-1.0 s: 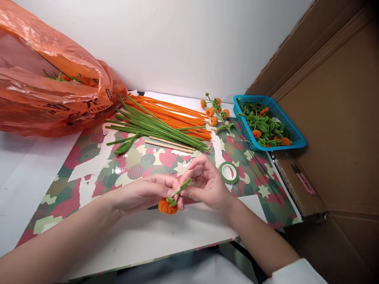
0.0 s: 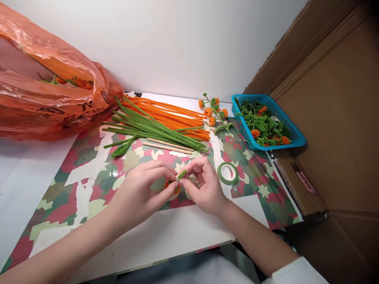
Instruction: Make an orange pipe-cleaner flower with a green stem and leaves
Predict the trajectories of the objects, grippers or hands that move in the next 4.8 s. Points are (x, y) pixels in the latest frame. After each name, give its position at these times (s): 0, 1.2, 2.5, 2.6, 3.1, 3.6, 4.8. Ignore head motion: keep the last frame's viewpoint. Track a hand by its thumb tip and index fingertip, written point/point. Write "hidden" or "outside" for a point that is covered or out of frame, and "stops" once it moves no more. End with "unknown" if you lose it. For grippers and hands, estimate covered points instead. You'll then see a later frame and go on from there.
orange pipe-cleaner flower with green stem: (174, 183) (180, 183) (173, 194) (175, 189) (174, 191) (175, 191) (176, 196)
left hand: (176, 182)/(174, 187) (177, 182)/(176, 187) (179, 181)/(176, 196) (180, 181)/(181, 185) (179, 187)/(177, 200) (180, 185)/(178, 196) (182, 190)/(180, 200)
right hand: (182, 181)/(187, 173) (182, 182)/(197, 172) (177, 186)/(193, 166) (179, 182)/(194, 167) (178, 185)/(194, 164) (179, 183)/(190, 166) (181, 185)/(188, 160)

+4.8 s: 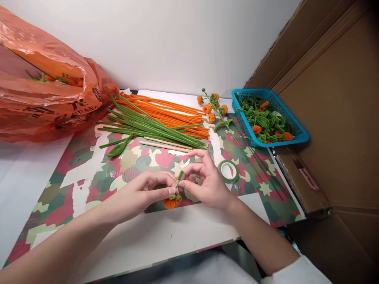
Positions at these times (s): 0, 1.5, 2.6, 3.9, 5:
orange pipe-cleaner flower with green stem: (174, 197) (174, 199) (174, 215) (173, 185) (171, 184)
left hand: (180, 191)/(179, 201) (185, 189)/(175, 202) (185, 207)/(176, 212) (181, 186)/(178, 190) (176, 180)/(178, 183)
right hand: (179, 185)/(186, 159) (181, 185)/(184, 162) (180, 197)/(187, 175) (179, 183)/(189, 170) (180, 178)/(190, 167)

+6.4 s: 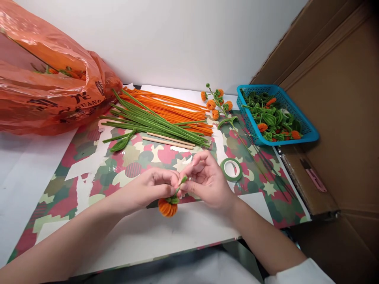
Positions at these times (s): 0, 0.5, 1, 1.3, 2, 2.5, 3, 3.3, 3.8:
orange pipe-cleaner flower with green stem: (171, 203) (172, 195) (168, 205) (171, 199) (173, 197) (175, 191) (172, 201) (172, 197) (178, 197)
left hand: (179, 193)/(174, 199) (181, 183)/(172, 194) (183, 194)/(170, 204) (184, 185)/(174, 199) (184, 185)/(175, 198) (182, 181)/(178, 192) (185, 188)/(180, 201) (185, 183)/(178, 195) (186, 187)/(185, 189)
right hand: (178, 190)/(193, 169) (174, 185)/(179, 176) (178, 183)/(186, 189) (181, 181)/(189, 188) (179, 181)/(193, 178) (176, 181)/(193, 167) (179, 181)/(194, 166) (177, 182)/(195, 168) (179, 179)/(197, 167)

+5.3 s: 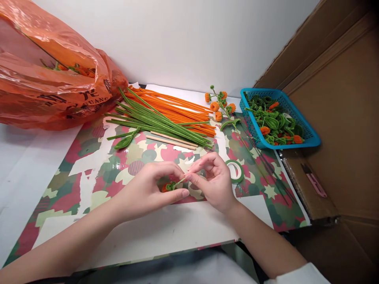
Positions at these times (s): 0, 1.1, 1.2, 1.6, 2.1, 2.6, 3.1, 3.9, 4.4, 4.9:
orange pipe-cleaner flower with green stem: (172, 186) (166, 196) (160, 201) (167, 177) (171, 198) (170, 199) (180, 179) (182, 172) (181, 169) (180, 174)
left hand: (188, 186)/(184, 190) (185, 181)/(181, 198) (183, 185)/(180, 202) (184, 175)/(182, 176) (187, 186)/(183, 197) (188, 186)/(181, 200) (179, 173)/(190, 165) (182, 168)/(187, 167) (183, 176)/(184, 165) (178, 178)/(179, 174)
right hand: (184, 175)/(200, 167) (183, 179)/(197, 168) (183, 181)/(195, 172) (189, 171)/(197, 170) (185, 178)/(199, 172) (188, 177)/(203, 172) (201, 164)/(221, 162) (204, 172)/(220, 177) (196, 165)/(193, 175) (189, 176)/(191, 184)

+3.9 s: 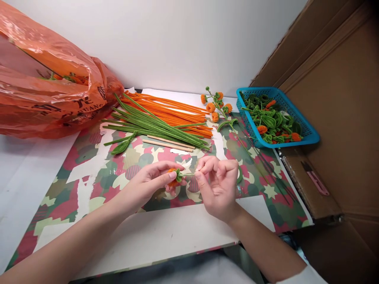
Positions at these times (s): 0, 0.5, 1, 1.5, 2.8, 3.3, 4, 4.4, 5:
orange pipe-cleaner flower with green stem: (177, 176) (177, 173) (176, 178) (177, 180) (182, 185) (182, 178) (182, 176) (182, 171) (179, 175)
left hand: (178, 171)/(183, 170) (179, 179)/(180, 168) (174, 182)/(175, 177) (176, 185)/(170, 181) (181, 192)/(183, 179) (179, 179)/(185, 170) (181, 178)/(180, 174) (178, 178)/(176, 176) (177, 178)/(174, 185)
right hand: (199, 175)/(215, 179) (192, 168)/(189, 178) (184, 179)/(187, 187) (183, 183)/(188, 189) (189, 188)/(194, 195) (193, 186)/(194, 182) (189, 180)/(197, 186) (187, 176)/(188, 185) (183, 180)/(188, 186)

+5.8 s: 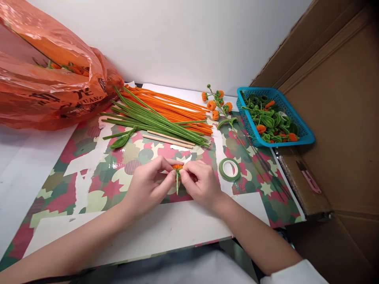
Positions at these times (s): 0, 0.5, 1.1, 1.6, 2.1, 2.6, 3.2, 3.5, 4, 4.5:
left hand: (178, 172)/(171, 177) (177, 163)/(169, 174) (179, 166)/(172, 165) (179, 174)/(188, 169) (176, 171)/(177, 169) (177, 174)/(176, 177) (176, 172)/(174, 179) (176, 172)/(175, 176) (176, 169)/(176, 174) (174, 169)/(172, 178)
right hand: (184, 171)/(190, 182) (184, 172)/(187, 181) (182, 175)/(190, 181) (186, 176)/(194, 183) (186, 171)/(189, 183) (182, 173)/(185, 178) (183, 171)/(184, 181) (187, 166)/(186, 177) (185, 169)/(183, 178) (181, 167)/(181, 177)

